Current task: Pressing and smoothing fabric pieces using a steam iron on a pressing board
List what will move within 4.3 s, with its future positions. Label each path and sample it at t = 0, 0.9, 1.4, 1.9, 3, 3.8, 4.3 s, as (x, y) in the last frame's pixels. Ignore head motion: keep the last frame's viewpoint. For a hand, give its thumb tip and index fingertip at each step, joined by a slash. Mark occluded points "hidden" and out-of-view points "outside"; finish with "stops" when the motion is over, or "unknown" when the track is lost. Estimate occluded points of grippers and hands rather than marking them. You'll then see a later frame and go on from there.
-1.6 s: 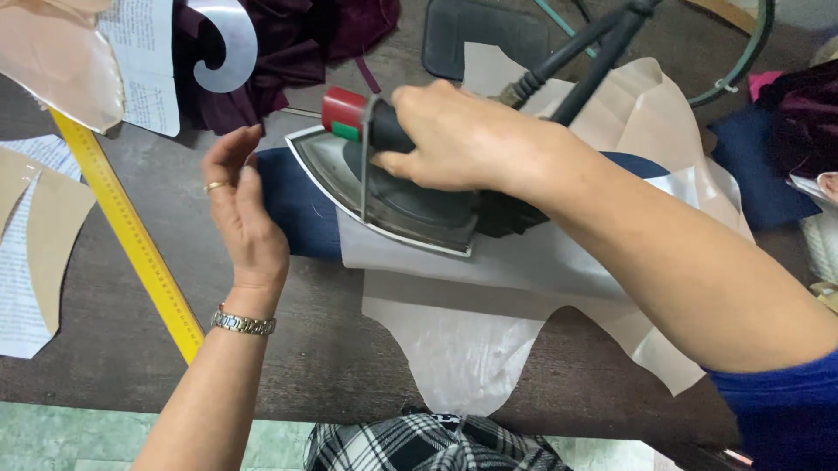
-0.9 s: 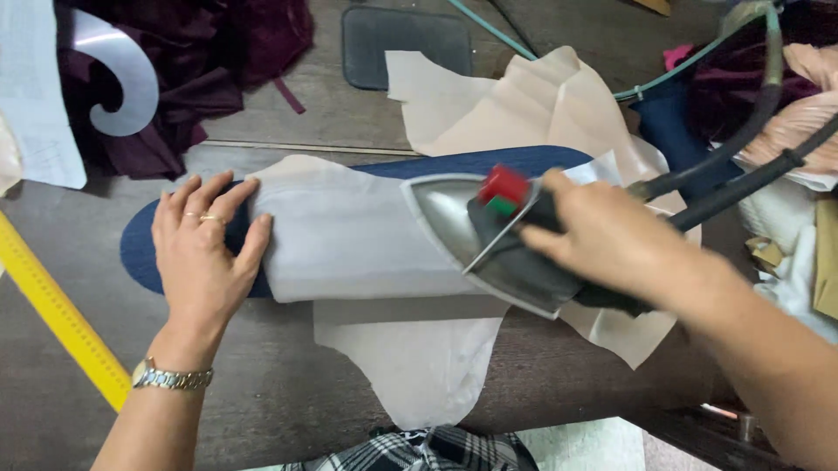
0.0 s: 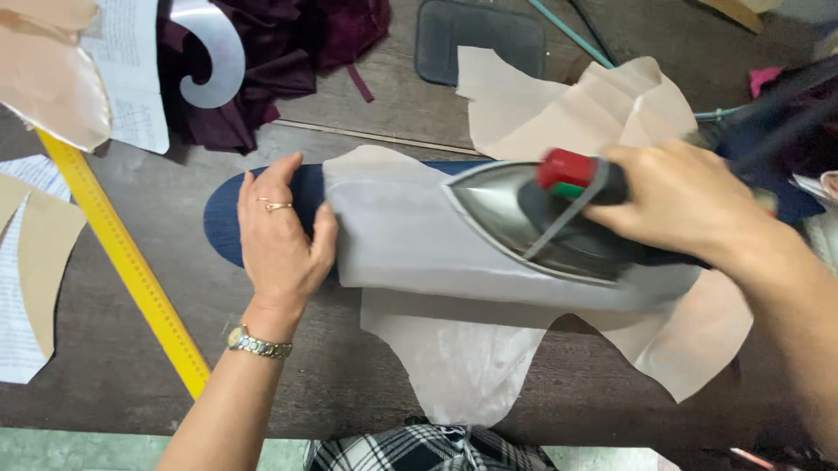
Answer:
steam iron with red knob: (566, 220) (496, 183) (751, 277) hidden (434, 246) (759, 362) (651, 295)
sheer peach fabric: (445, 249) (445, 249) (529, 243) (502, 233) (617, 276) (520, 240) (493, 233)
left hand: (324, 208)/(297, 158) (307, 185)/(290, 161) (361, 160)/(330, 182) (347, 56)/(334, 66) (272, 140)/(284, 147) (340, 105)/(341, 87) (268, 72)/(262, 56)
right hand: (585, 207)/(599, 187) (508, 150)/(547, 146) (771, 258)/(818, 291) unknown

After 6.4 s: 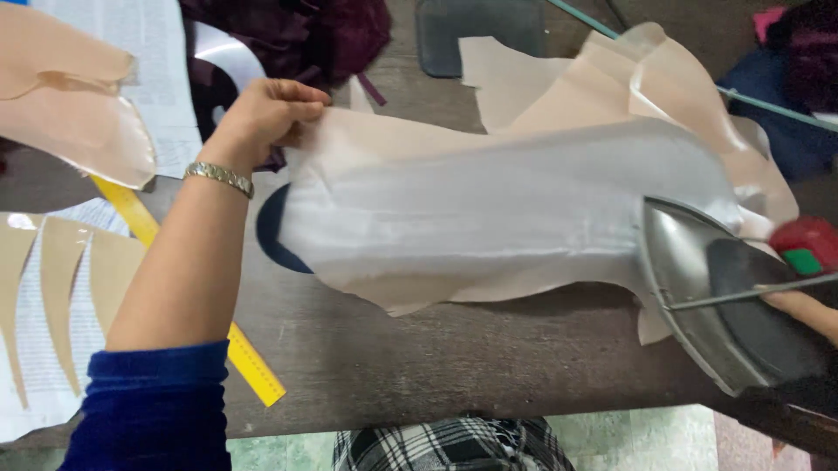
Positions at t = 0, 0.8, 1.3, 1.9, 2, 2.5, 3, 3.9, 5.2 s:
steam iron with red knob: (740, 298) (304, 174) (517, 259) (791, 278) (806, 294) (739, 257) (476, 196) (495, 222) outside
sheer peach fabric: (517, 203) (472, 224) (472, 224) (528, 207) (538, 204) (511, 194) (407, 227) (407, 227) (555, 185)
left hand: (320, 107)/(325, 102) (177, 249)/(186, 241) (207, 269)/(214, 260) (304, 165)/(308, 203) (317, 170)/(317, 197) (282, 106)/(271, 123) (223, 94)/(229, 101) (188, 238)/(199, 236) (496, 133)/(492, 125)
right hand: (755, 287)/(745, 273) (269, 152)/(281, 107) (553, 283)/(552, 244) (813, 265)/outside (829, 283)/outside (760, 249)/(774, 227) (473, 190)/(500, 165) (500, 218)/(511, 185) outside

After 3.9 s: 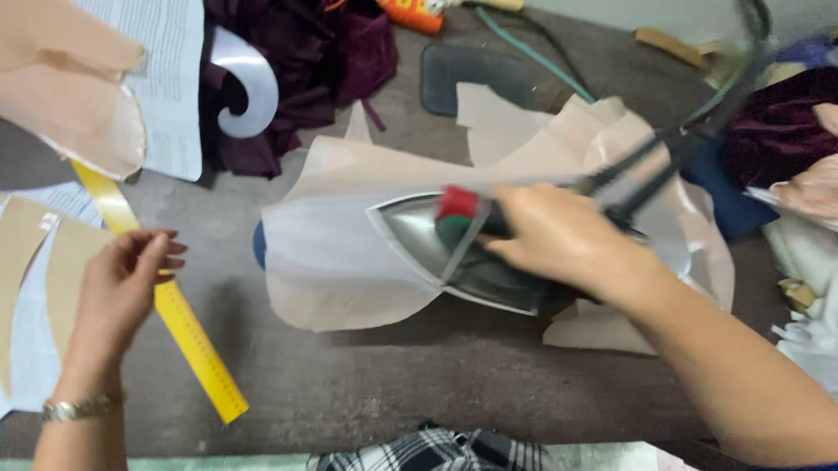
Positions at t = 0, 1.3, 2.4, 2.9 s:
steam iron with red knob: (478, 249) (565, 51) (492, 72) (492, 72)
sheer peach fabric: (504, 173) (530, 214) hidden (523, 221)
left hand: (164, 235)/(175, 235) (478, 172)/(474, 164) (257, 194)/(254, 194) (261, 188)/(277, 207)
right hand: (483, 245)/(494, 217) (563, 36)/(572, 27) unknown

